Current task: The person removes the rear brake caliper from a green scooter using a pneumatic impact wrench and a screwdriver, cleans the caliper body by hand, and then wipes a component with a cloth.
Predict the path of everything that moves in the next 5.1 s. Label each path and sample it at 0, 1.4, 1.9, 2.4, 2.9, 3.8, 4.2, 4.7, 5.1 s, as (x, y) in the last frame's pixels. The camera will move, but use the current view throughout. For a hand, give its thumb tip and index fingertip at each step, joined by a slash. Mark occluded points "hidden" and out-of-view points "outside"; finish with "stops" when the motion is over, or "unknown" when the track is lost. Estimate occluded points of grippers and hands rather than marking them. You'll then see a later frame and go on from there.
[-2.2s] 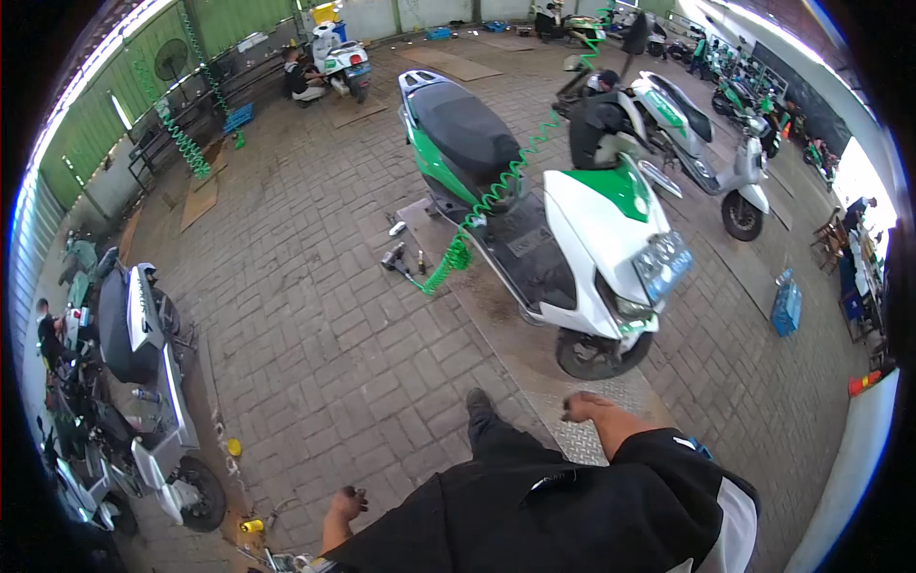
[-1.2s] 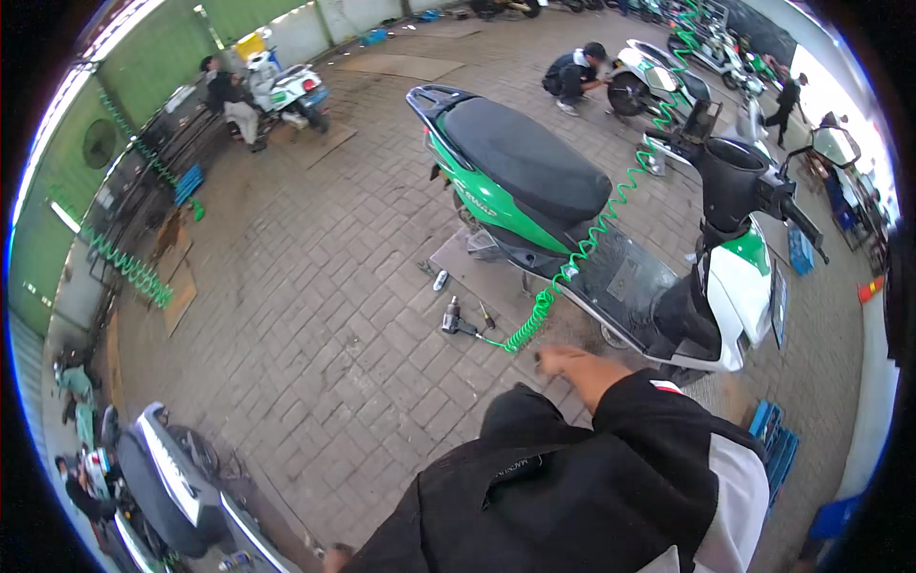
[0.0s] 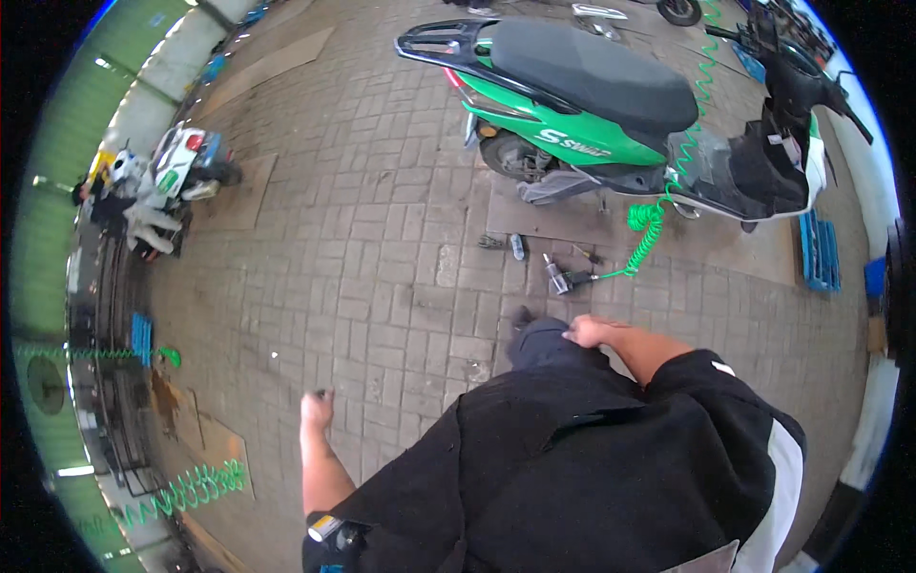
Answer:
pneumatic impact wrench: (563, 278) (563, 278) (563, 278) (563, 278) (563, 278) (549, 286) (511, 240) (482, 206) (481, 212)
dark socket bit: hidden (450, 244) (472, 236) (470, 242) (471, 236) (481, 230) (487, 186) (477, 173) (477, 176)
green coiled air hose: (647, 229) (647, 229) (647, 229) (647, 229) (647, 229) (647, 229) (612, 228) (581, 206) (581, 208)
left hand: (334, 391)/(324, 393) (458, 250)/(454, 252) (479, 243)/(476, 244) (476, 247)/(471, 249) (476, 242)/(475, 240) (480, 232)/(486, 231) (487, 180)/(493, 181) (471, 163)/(478, 162) (472, 166)/(478, 167)
right hand: (559, 340)/(573, 342) (540, 264)/(541, 267) (541, 263)/(541, 266) (532, 251)/(534, 257) (506, 235)/(507, 239) (564, 292)/(565, 287) (530, 250)/(526, 239) (499, 217)/(492, 200) (498, 225)/(494, 203)

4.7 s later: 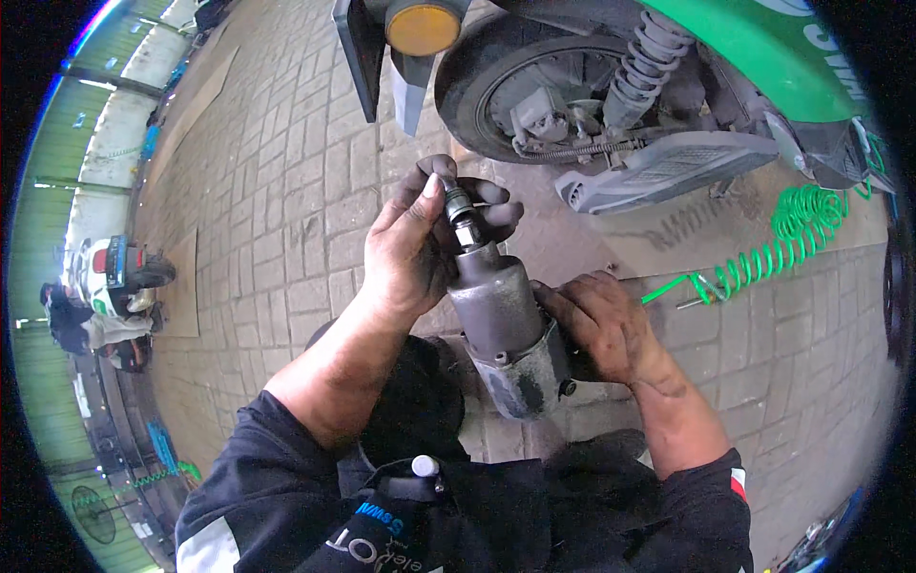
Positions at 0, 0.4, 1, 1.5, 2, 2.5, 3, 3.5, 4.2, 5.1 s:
pneumatic impact wrench: (508, 329) (512, 353) (554, 355) (561, 264) (558, 229) (570, 230) (565, 237) (568, 278) (580, 406) (586, 397)
brake caliper: (541, 120) (541, 120) (541, 120) (541, 120) (541, 120) (541, 120) (541, 120) (541, 120) (561, 113) (484, 154)
dark socket bit: (458, 206) (461, 216) (494, 236) (537, 176) (536, 152) (541, 157) (539, 157) (545, 207) (542, 372) (552, 371)
green coiled air hose: (784, 251) (784, 257) (783, 268) (792, 267) (794, 251) (792, 247) (790, 257) (794, 253) (783, 275) (774, 271)
left hand: (424, 178)/(449, 164) (433, 187)/(457, 178) (486, 214)/(515, 213) (531, 174)/(533, 184) (532, 160)/(537, 166) (562, 196)/(528, 170) (561, 196)/(540, 178) (563, 243)/(539, 218) (560, 137)/(551, 88) (477, 171)/(477, 118)
right hand: (568, 329)/(537, 282) (565, 344)/(542, 285) (572, 371)/(547, 307) (588, 264)/(585, 251) (589, 261)/(582, 221) (595, 255)/(597, 224) (600, 244)/(600, 236) (607, 291)/(601, 266) (589, 395)/(595, 391) (557, 310)/(560, 291)

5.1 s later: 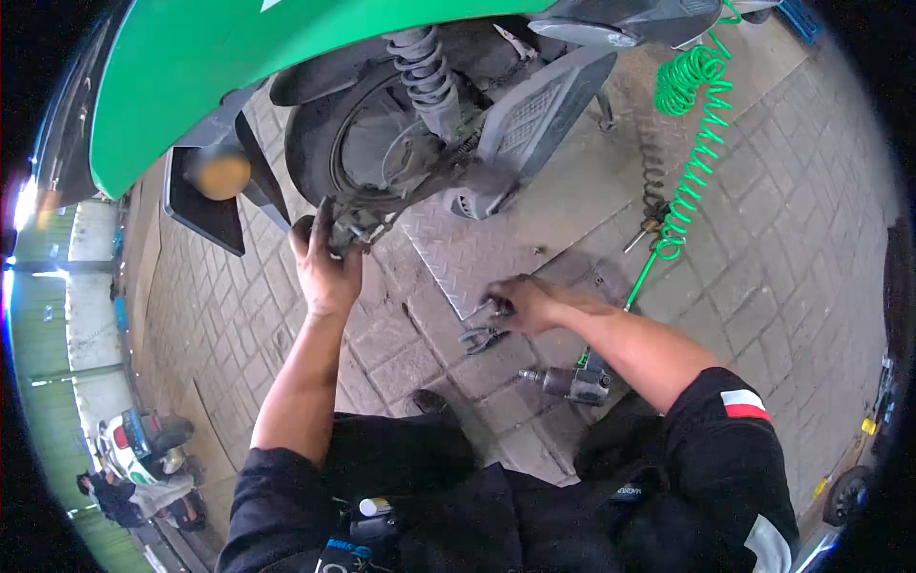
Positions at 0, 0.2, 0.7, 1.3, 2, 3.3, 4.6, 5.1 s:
screwdriver with yellow and red handle: (647, 226) (647, 226) (647, 226) (647, 226) (647, 226) (607, 345) (545, 291) (551, 298)
brake caliper: (353, 223) (367, 251) (440, 278) (468, 300) (468, 299) (524, 270) stops
left hand: (359, 239)/(333, 197) (372, 272)/(340, 229) (450, 313)/(404, 271) (445, 276)/(464, 274) (452, 285)/(463, 276) (520, 243)/(526, 245) (521, 245)/(517, 247) (520, 246)/(516, 246)
right hand: (499, 320)/(498, 300) (431, 265)/(420, 261) (452, 263)/(441, 248) (482, 305)/(455, 258) (575, 223)/(585, 215) (602, 371)/(598, 341) (558, 309)/(553, 293) (550, 315)/(546, 289)

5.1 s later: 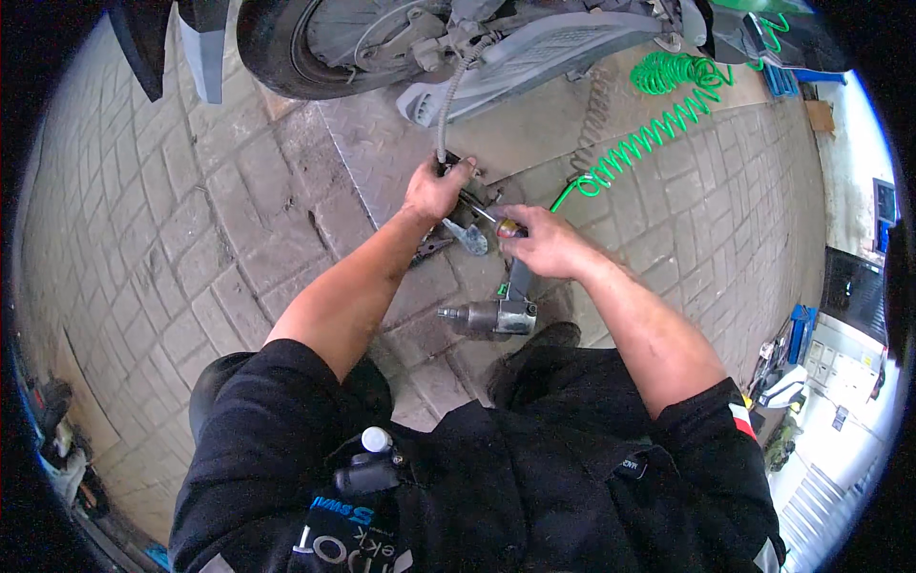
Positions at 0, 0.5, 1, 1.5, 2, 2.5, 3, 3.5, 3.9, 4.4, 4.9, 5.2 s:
screwdriver with yellow and red handle: (502, 225) (488, 251) (472, 265) (485, 245) (483, 213) (467, 199) (456, 195) (463, 196) (461, 198) (462, 195) stops
brake caliper: (464, 189) (463, 208) (464, 213) (452, 204) (417, 203) (414, 197) (401, 197) (411, 201) (405, 200) (406, 201) (403, 194) (401, 192)
left hand: (472, 164)/(456, 164) (476, 173)/(442, 169) (473, 179)/(444, 173) (462, 167)/(439, 167) (399, 161)/(410, 156) (396, 169)/(399, 152) (393, 168)/(401, 152) (393, 174)/(412, 156) (392, 178)/(413, 155) (391, 179)/(410, 152) (389, 175)/(410, 152) (385, 173)/(408, 148)
right hand: (505, 242)/(497, 214) (488, 266)/(485, 246) (470, 279)/(478, 253) (483, 264)/(487, 238) (501, 231)/(496, 205) (479, 211)/(485, 199) (466, 206)/(482, 194) (474, 207)/(489, 193) (474, 212)/(476, 196) (470, 211)/(475, 193) (466, 208)/(471, 187) (460, 204)/(467, 180)

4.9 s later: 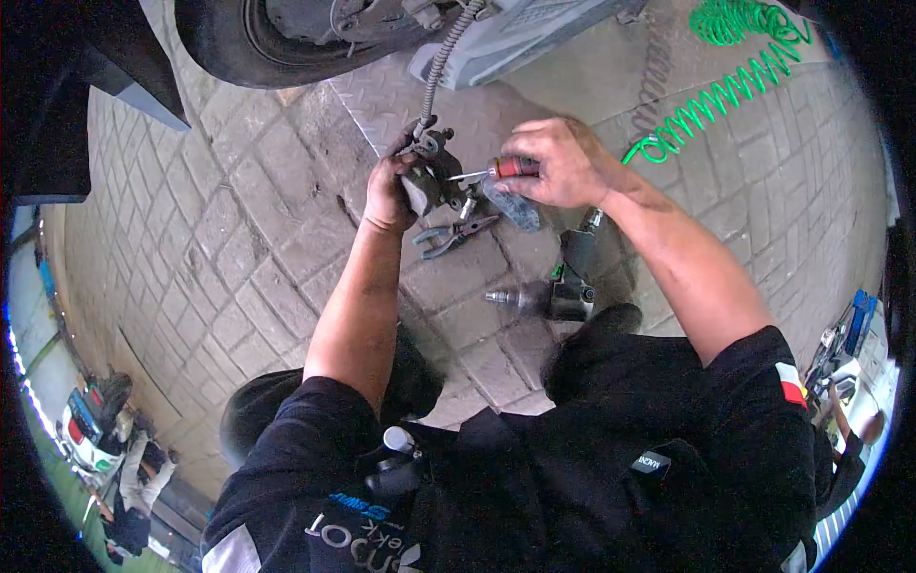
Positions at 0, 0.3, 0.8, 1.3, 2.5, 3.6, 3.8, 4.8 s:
screwdriver with yellow and red handle: (498, 168) (494, 167) (494, 179) (493, 192) (542, 232) (517, 266) stops
brake caliper: (429, 175) (427, 173) (452, 194) (451, 190) (414, 179) (406, 207) (385, 186) (528, 127)
dark-handled pliers: (451, 235) (451, 235) (451, 235) (451, 235) (451, 235) (449, 265) (470, 262) (621, 186)
left hand: (407, 157)/(435, 122) (403, 155)/(431, 118) (423, 169)/(454, 135) (421, 169)/(450, 128) (383, 150)/(421, 134) (345, 159)/(390, 154) (337, 143)/(363, 136) (475, 135)/(407, 67)
right hand: (503, 190)/(508, 163) (496, 185)/(503, 155) (522, 184)/(533, 167) (523, 210)/(536, 197) (556, 244)/(555, 230) (452, 259)/(454, 247) (475, 281)/(475, 259) (592, 145)/(579, 162)

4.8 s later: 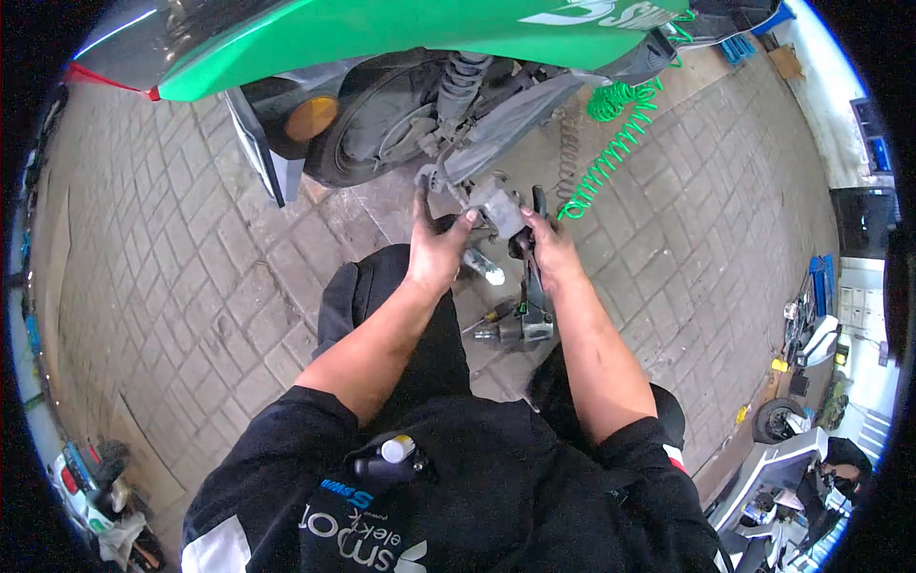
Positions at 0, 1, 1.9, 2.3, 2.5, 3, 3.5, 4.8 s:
screwdriver with yellow and red handle: (495, 314) (495, 314) (495, 314) (495, 314) (495, 314) (482, 324) (525, 308) (521, 270)
brake caliper: (491, 206) (507, 206) (508, 218) (495, 214) (471, 226) (467, 236) (490, 228) (493, 217)
dark-handled pliers: (535, 222) (579, 305) (563, 251) (542, 236) (477, 271) (454, 298) stops
left hand: (469, 212)/(431, 180) (509, 168)/(496, 162) (502, 179)/(504, 191) (491, 176)/(490, 185) (466, 180)/(475, 191) (457, 189)/(474, 207) (493, 193)/(476, 195) (505, 190)/(482, 187)
right hand: (523, 209)/(519, 221) (593, 306)/(582, 304) (555, 274)/(558, 262) (531, 230)/(540, 244) (482, 287)/(495, 287) (491, 312)/(494, 306) (537, 308)/(541, 304) (526, 256)/(520, 250)

